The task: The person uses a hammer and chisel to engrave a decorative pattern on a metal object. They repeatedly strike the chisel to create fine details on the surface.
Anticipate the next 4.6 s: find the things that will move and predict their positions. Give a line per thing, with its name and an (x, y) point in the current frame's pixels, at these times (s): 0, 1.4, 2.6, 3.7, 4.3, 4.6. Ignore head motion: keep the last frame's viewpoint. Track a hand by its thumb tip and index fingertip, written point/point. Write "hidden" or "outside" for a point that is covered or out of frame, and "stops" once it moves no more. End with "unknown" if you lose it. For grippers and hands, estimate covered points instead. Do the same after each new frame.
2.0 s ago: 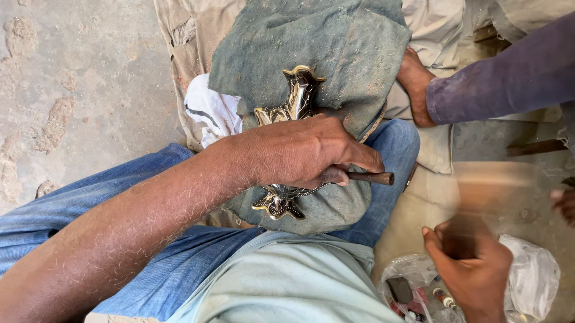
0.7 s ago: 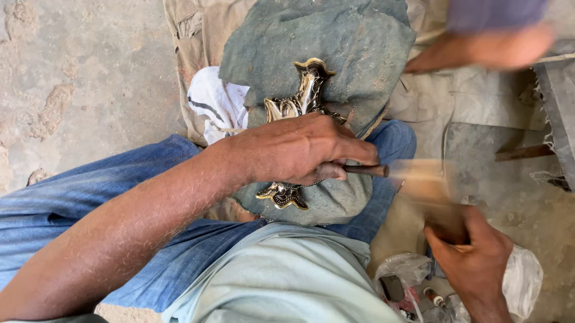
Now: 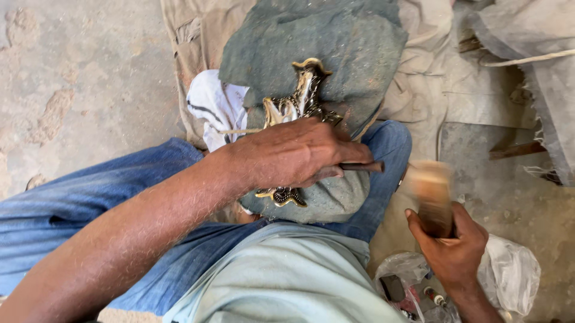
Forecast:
wooden mallet stick: (433, 199) (419, 203) (421, 206) (410, 202) (426, 210) (406, 202)
small metal chisel: (358, 166) (359, 184) (358, 192) (342, 194) (339, 196) (331, 196)
left hand: (340, 182)/(375, 163) (332, 183)/(375, 176) (319, 189)/(362, 182) (306, 187)/(343, 185) (301, 194)/(333, 186) (301, 197)/(335, 188)
right hand: (413, 221)/(432, 218) (414, 212)/(431, 208) (418, 216)/(432, 207) (409, 214)/(424, 208) (416, 210)/(429, 207) (403, 213)/(418, 206)

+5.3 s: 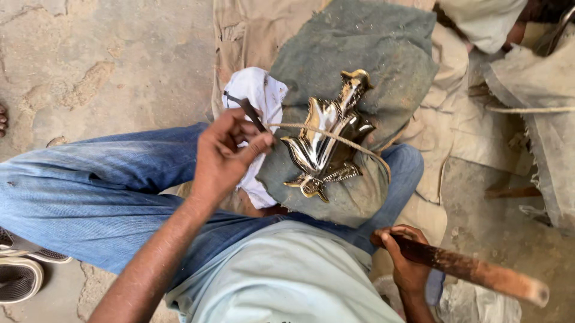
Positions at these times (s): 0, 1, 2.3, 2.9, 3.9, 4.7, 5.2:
wooden mallet stick: (467, 267) (448, 178) (404, 89) (402, 59) (406, 54) (411, 55) (394, 80)
small metal chisel: (253, 117) (276, 111) (323, 79) (317, 78) (310, 78) (309, 83) (296, 102)
left hand: (271, 139)/(261, 119) (286, 129)/(279, 105) (322, 100)/(321, 75) (318, 98)/(318, 71) (312, 100)/(312, 65) (309, 108)/(308, 76) (302, 116)/(296, 97)
right hand: (385, 236)/(393, 228) (380, 211)/(392, 204) (437, 108)/(428, 76) (428, 102)/(424, 58) (449, 92)/(437, 46) (462, 98)/(428, 61) (450, 101)/(439, 61)

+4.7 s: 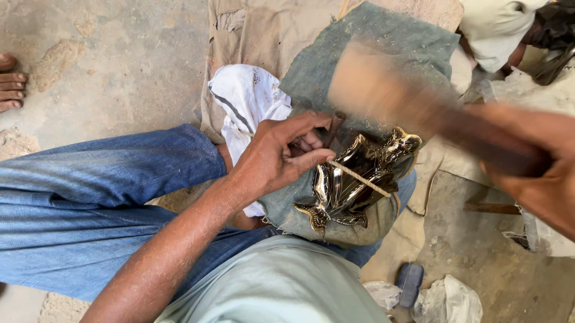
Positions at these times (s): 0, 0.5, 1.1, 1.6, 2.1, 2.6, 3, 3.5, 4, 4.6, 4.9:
wooden mallet stick: (438, 112) (417, 138) (436, 96) (400, 146) (398, 131) (379, 132) (387, 139) (384, 122) (398, 102) (404, 108) (407, 151)
small metal chisel: (331, 132) (313, 149) (306, 151) (314, 159) (313, 149) (317, 153) (319, 154) (314, 156) (318, 156) (316, 157) (323, 159)
left hand: (327, 160)/(330, 123) (319, 165)/(314, 144) (321, 167)/(303, 157) (323, 166)/(307, 148) (326, 163)/(310, 146) (328, 164)/(313, 146) (329, 167)/(312, 152) (328, 172)/(312, 150) (330, 173)/(314, 155) (331, 177)/(315, 150) (331, 177)/(316, 151)
right hand: (480, 171)/(454, 124) (470, 174)/(468, 133) (474, 152)/(491, 97) (461, 171)/(443, 100) (456, 167)/(446, 102) (448, 167)/(431, 99) (446, 172)/(433, 102) (445, 161)/(449, 111) (448, 167)/(440, 114) (454, 166)/(452, 112) (460, 176)/(443, 127)

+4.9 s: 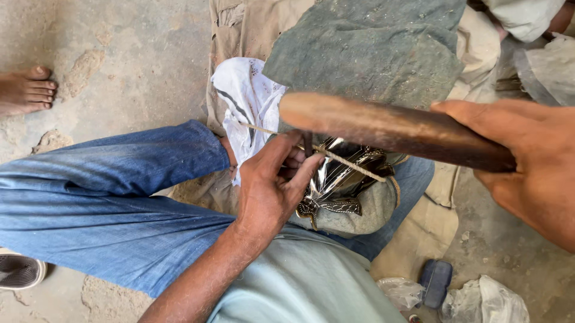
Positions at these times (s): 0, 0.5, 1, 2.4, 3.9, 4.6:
wooden mallet stick: (397, 130) (378, 126) (373, 102) (395, 159) (374, 182) (375, 179)
small metal chisel: (308, 144) (301, 146) (298, 151) (307, 169) (301, 186) (298, 186)
left hand: (317, 162)/(301, 136) (314, 164)/(298, 142) (314, 169)/(297, 143) (315, 180)/(298, 165) (316, 192)/(298, 177) (308, 196)/(296, 185)
right hand: (459, 154)/(433, 100) (447, 153)/(425, 94) (426, 140)/(421, 90) (458, 180)/(433, 116) (460, 220)/(430, 147) (465, 219)/(445, 151)

